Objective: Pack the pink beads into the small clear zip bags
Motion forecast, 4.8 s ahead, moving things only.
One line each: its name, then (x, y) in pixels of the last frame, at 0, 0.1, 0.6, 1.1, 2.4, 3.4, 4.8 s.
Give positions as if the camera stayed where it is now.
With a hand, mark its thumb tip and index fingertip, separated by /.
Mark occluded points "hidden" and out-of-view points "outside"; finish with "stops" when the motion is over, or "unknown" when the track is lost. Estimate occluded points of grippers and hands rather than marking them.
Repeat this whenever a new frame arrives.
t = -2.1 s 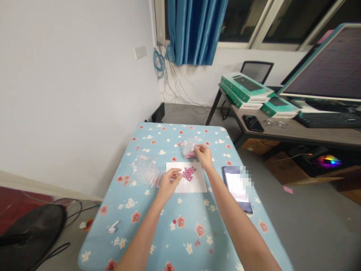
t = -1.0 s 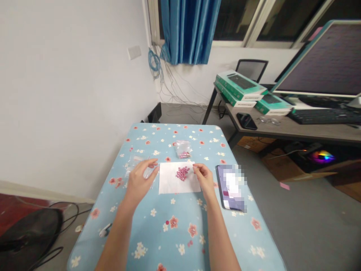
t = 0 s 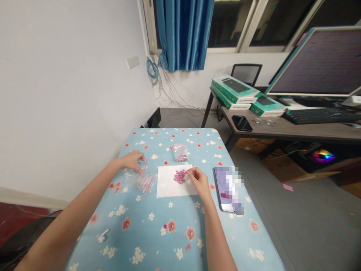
small clear zip bag: (141, 164) (141, 164) (139, 161) (155, 174) (169, 183) stops
left hand: (141, 173)/(143, 162) (141, 171)/(142, 162) (141, 162)/(140, 161) (158, 173)/(159, 156) (180, 191)/(174, 175) stops

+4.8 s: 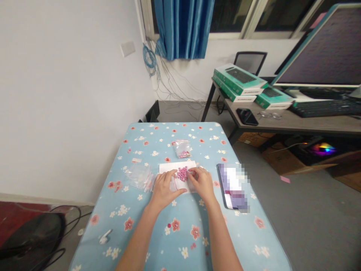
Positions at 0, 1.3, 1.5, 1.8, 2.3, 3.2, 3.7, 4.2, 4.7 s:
right hand: (189, 173)/(187, 172) (187, 175)/(185, 175) (191, 178)/(186, 175) (189, 179)/(186, 177) (181, 180)/(179, 180) (188, 180)/(185, 179) (184, 179)/(182, 179) (179, 182)/(178, 183) (185, 181)/(186, 182)

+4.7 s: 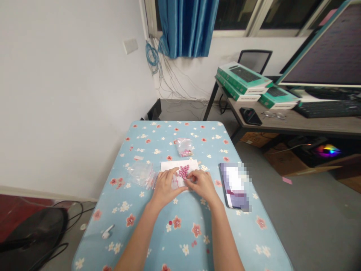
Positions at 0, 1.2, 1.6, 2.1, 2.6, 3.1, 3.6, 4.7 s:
right hand: (187, 180)/(188, 180) (185, 178)/(184, 178) (186, 179)/(187, 180) (184, 178)/(183, 178) (179, 179)/(179, 180) (190, 173)/(188, 172) (187, 173)/(186, 171) (182, 177)/(181, 176)

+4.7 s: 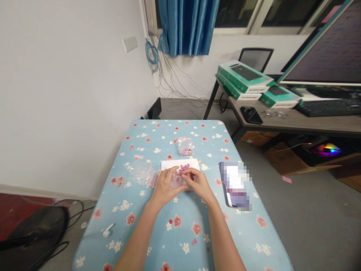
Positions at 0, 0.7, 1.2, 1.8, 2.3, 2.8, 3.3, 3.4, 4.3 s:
small clear zip bag: (175, 180) (172, 186) (179, 188) (180, 189) (180, 189) (181, 186) (182, 189) (182, 189) (183, 184)
left hand: (185, 185)/(178, 168) (163, 167)/(172, 170) (174, 170)/(176, 168) (183, 177)/(178, 172) (183, 178)/(177, 172) (178, 175)/(175, 170) (182, 178)/(179, 169) (182, 178)/(177, 167) (179, 176)/(177, 168)
right hand: (183, 175)/(181, 175) (182, 175)/(185, 176) (182, 176)/(186, 179) (185, 175)/(187, 178) (186, 176)/(188, 180) (187, 175)/(191, 180) (184, 177)/(188, 183) (183, 176)/(187, 183) (188, 173)/(194, 181)

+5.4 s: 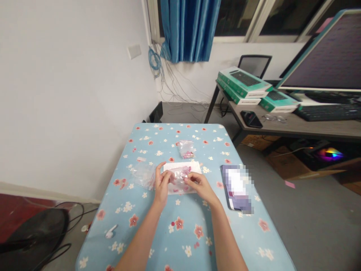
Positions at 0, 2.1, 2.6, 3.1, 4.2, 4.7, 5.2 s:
small clear zip bag: hidden hidden hidden hidden (158, 175) (171, 179) (174, 180)
left hand: (171, 172)/(166, 164) (179, 176)/(178, 173) (181, 177)/(178, 175) (161, 171)/(160, 162) (172, 182)/(164, 171) (186, 190)/(179, 174) (188, 187)/(180, 175)

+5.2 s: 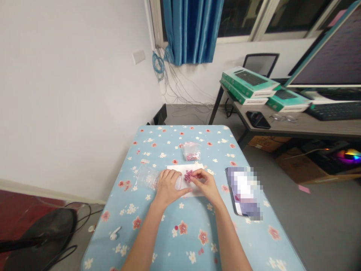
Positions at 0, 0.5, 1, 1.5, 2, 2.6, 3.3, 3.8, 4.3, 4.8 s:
right hand: (191, 177)/(192, 177) (185, 180)/(186, 180) (186, 179)/(188, 177) (189, 177)/(191, 177) (200, 177)/(196, 173) (194, 176)/(195, 176) (198, 177)/(195, 176) (196, 175)/(195, 176) (192, 177)/(190, 177) (194, 180)/(194, 180)

